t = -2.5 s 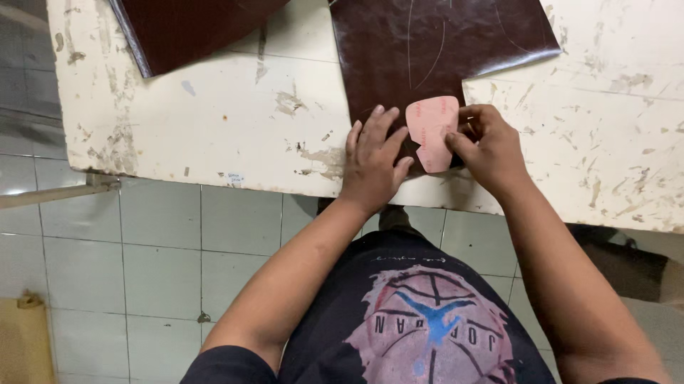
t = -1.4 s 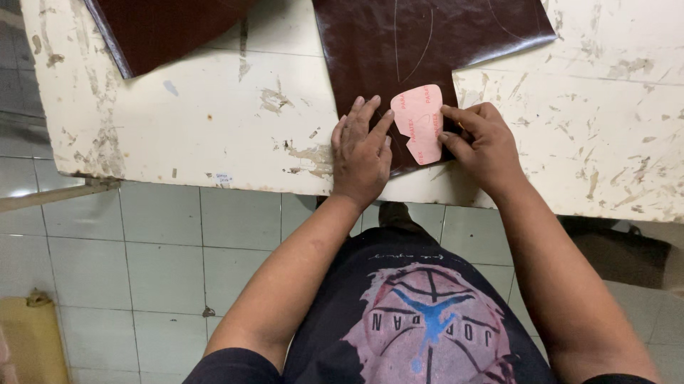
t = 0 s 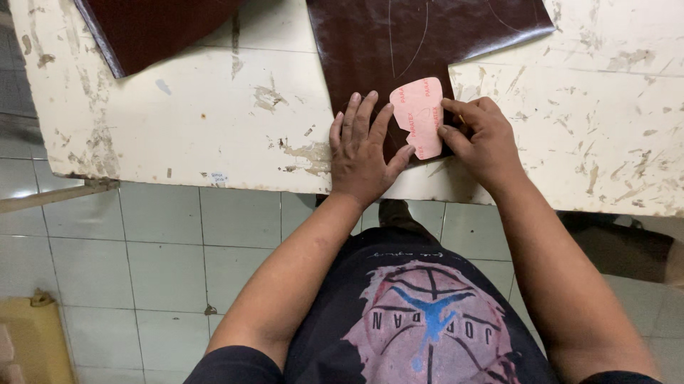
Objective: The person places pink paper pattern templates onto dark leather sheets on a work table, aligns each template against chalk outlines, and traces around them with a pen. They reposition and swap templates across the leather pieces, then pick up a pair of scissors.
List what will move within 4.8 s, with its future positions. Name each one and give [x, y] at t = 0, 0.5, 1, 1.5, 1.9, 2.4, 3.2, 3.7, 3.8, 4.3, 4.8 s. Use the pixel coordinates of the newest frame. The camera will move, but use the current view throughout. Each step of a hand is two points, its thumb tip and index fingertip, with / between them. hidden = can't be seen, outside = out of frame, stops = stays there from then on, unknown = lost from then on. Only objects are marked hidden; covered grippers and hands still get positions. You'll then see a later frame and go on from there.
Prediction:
rounded pink template with notch: [420, 116] [422, 114] [412, 109] [399, 106] [389, 97] [369, 109] [382, 107] [388, 115] [388, 116] stops
thin gold marking pen: [460, 122] [462, 118] [450, 113] [404, 117] [365, 120] [346, 94] [403, 74] [416, 153] [415, 155] [396, 163] [384, 152]
left hand: [412, 152]/[388, 106] [418, 152]/[391, 104] [407, 148]/[396, 104] [405, 157]/[403, 124] [395, 170]/[396, 162] [394, 155]/[391, 145] [386, 147]/[388, 111] [384, 142]/[382, 136] [386, 147]/[383, 134] [387, 151]/[384, 132] [377, 135]/[387, 132]
right hand: [442, 131]/[446, 103] [444, 129]/[447, 101] [434, 124]/[437, 98] [411, 84]/[411, 80] [370, 124]/[372, 110] [354, 93]/[349, 86] [411, 73]/[414, 69] [427, 160]/[429, 155] [426, 162]/[427, 157] [405, 174]/[403, 166] [395, 162]/[392, 157]

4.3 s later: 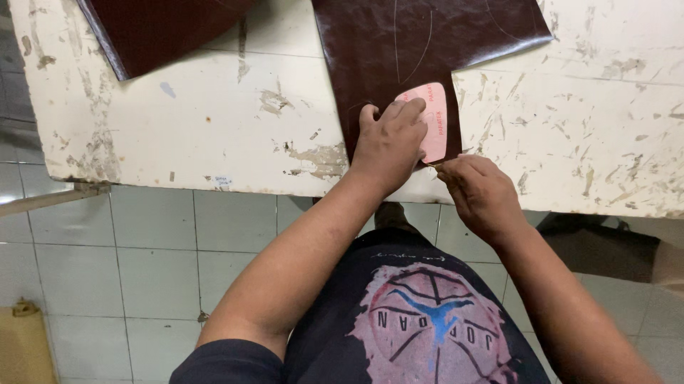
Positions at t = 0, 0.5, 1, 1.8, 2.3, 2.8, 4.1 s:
rounded pink template with notch: [426, 122] [429, 124] [432, 126] [430, 127] [431, 129] [482, 139] [543, 132]
thin gold marking pen: [434, 166] [424, 156] [426, 144] [424, 144] hidden hidden [600, 147]
left hand: [422, 155]/[419, 136] [413, 140]/[421, 136] [418, 135]/[425, 137] [413, 134]/[424, 136] [404, 195]/[402, 155] [420, 234]/[411, 194] [529, 159]/[521, 127]
right hand: [443, 177]/[441, 170] [434, 166]/[432, 161] [435, 154]/[438, 148] [435, 146]/[435, 142] [445, 179]/[478, 141] [507, 174]/[531, 150] [579, 150]/[578, 139]

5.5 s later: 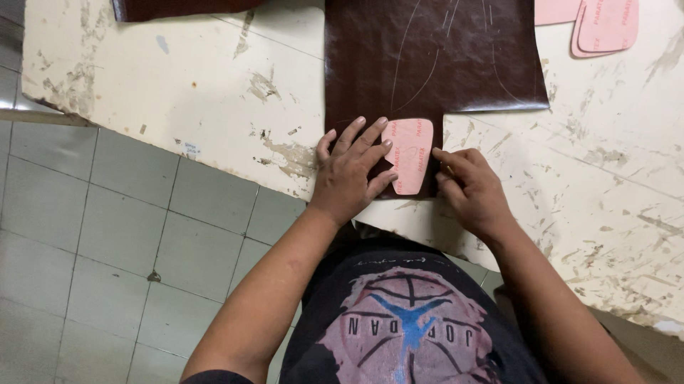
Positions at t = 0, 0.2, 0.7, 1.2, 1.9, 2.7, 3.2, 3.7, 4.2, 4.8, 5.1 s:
rounded pink template with notch: [407, 154] [409, 154] [410, 152] [414, 150] [415, 147] [416, 146] [416, 138] [463, 140] [460, 159] [448, 153] [463, 166]
thin gold marking pen: [446, 170] [434, 178] [404, 198] [371, 191] [369, 190] [360, 163] [349, 146] hidden hidden hidden hidden
left hand: [395, 176]/[388, 148] [395, 176]/[387, 148] [387, 177]/[380, 152] [372, 178]/[365, 153] [376, 196]/[364, 141] [373, 189]/[359, 139] [372, 189]/[358, 130] [362, 186]/[338, 116] [284, 89]/[253, 58] [291, 34]/outside [278, 21]/outside
right hand: [442, 177]/[437, 153] [462, 171]/[448, 165] [414, 209]/[412, 199] [382, 206]/[378, 198] [378, 195]/[376, 187] [367, 169]/[368, 163] [357, 156]/[358, 148] [419, 173]/[427, 143] [518, 153]/[520, 132] [476, 80]/[515, 29] [509, 71]/[521, 70]

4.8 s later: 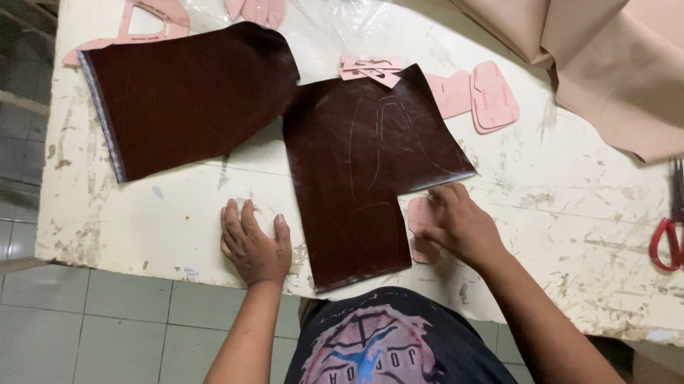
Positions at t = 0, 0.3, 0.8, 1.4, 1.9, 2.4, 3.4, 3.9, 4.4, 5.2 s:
rounded pink template with notch: [423, 228] [436, 235] [473, 80] [463, 99] stops
L-shaped dark brown leather sheet: [369, 169] [369, 169] [369, 169] [369, 169] [369, 169] [369, 169] [369, 169] [369, 169] [343, 191] [307, 174]
pink strip template with long straight slot: [372, 69] [372, 69] [372, 69] [366, 51] [427, 73] [435, 168] [419, 209] [403, 212] [346, 234] [440, 232]
pink strip template with two small holes: hidden hidden hidden hidden hidden [426, 170] [413, 213] [389, 215] [319, 237] [415, 222]
pink strip template with wavy slot: hidden hidden hidden hidden hidden [411, 181] [408, 232] [347, 233] [218, 264] [394, 241]
left hand: [279, 220]/[247, 202] [269, 214]/[235, 196] [255, 209]/[218, 190] [241, 198]/[205, 181] [247, 205]/[212, 188] [261, 234]/[226, 216] [266, 243]/[231, 225] [217, 254]/[170, 227] [183, 261]/[189, 222] [187, 176]/[198, 150]
right hand: [418, 228]/[433, 189] [439, 216]/[447, 209] [430, 94]/[444, 75] [329, 44]/[338, 36] [388, 77]/[398, 85] [411, 183]/[414, 186] [403, 231]/[404, 227] [352, 234]/[356, 232] [239, 257]/[246, 260] [398, 245]/[404, 239]

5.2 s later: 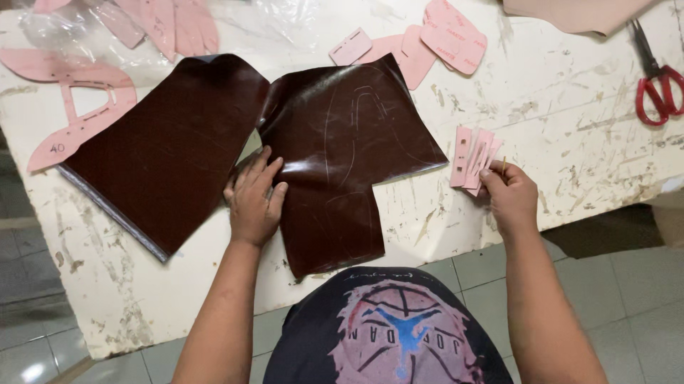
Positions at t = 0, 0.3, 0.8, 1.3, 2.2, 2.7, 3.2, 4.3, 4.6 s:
pink strip template with long straight slot: [478, 160] [482, 151] [459, 141] [457, 138] [448, 122] [346, 130] [354, 127] [358, 141] [362, 151]
pink strip template with wavy slot: [488, 164] [497, 153] [481, 143] stops
thin gold marking pen: [504, 169] [523, 161] [496, 157] [470, 153] [468, 142] [360, 155] [375, 145] [387, 149] hidden
left hand: [284, 186]/[281, 161] [279, 178]/[275, 155] [267, 177]/[264, 152] [303, 178]/[305, 157] [311, 157]/[317, 139] [329, 159]/[330, 131] [346, 158]/[350, 129] [348, 175]/[353, 148] [343, 195]/[349, 164]
right hand: [484, 171]/[484, 165] [498, 163]/[503, 157] [442, 164]/[465, 156] [449, 159]/[466, 151] [443, 142]/[453, 148] [351, 157]/[362, 141] [369, 152]/[368, 135] [383, 152]/[382, 138] [388, 151]/[393, 145]

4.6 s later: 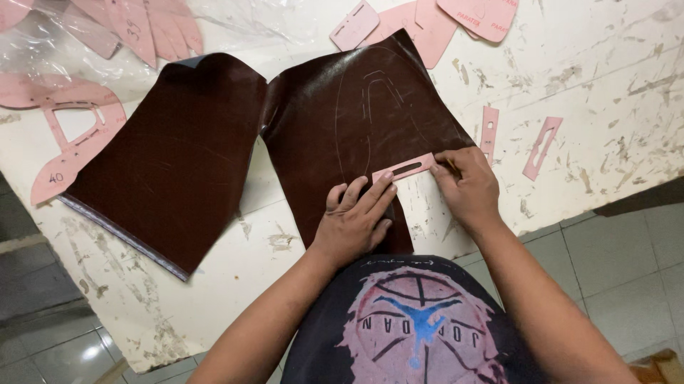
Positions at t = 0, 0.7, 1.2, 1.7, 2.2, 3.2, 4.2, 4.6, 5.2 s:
pink strip template with long straight slot: [404, 170] [405, 168] [401, 144] [402, 141] [399, 144] [397, 142] stops
left hand: [386, 221]/[392, 187] [393, 217]/[393, 182] [406, 179]/[395, 137] [403, 173]/[393, 132] [400, 175]/[391, 135] stops
right hand: [435, 168]/[440, 159] [428, 180]/[427, 165] [423, 197]/[412, 172] [426, 191]/[422, 166] [425, 190]/[418, 168] [426, 189]/[416, 167] [427, 185]/[419, 167] [422, 186]/[417, 168] [416, 180]/[416, 167]

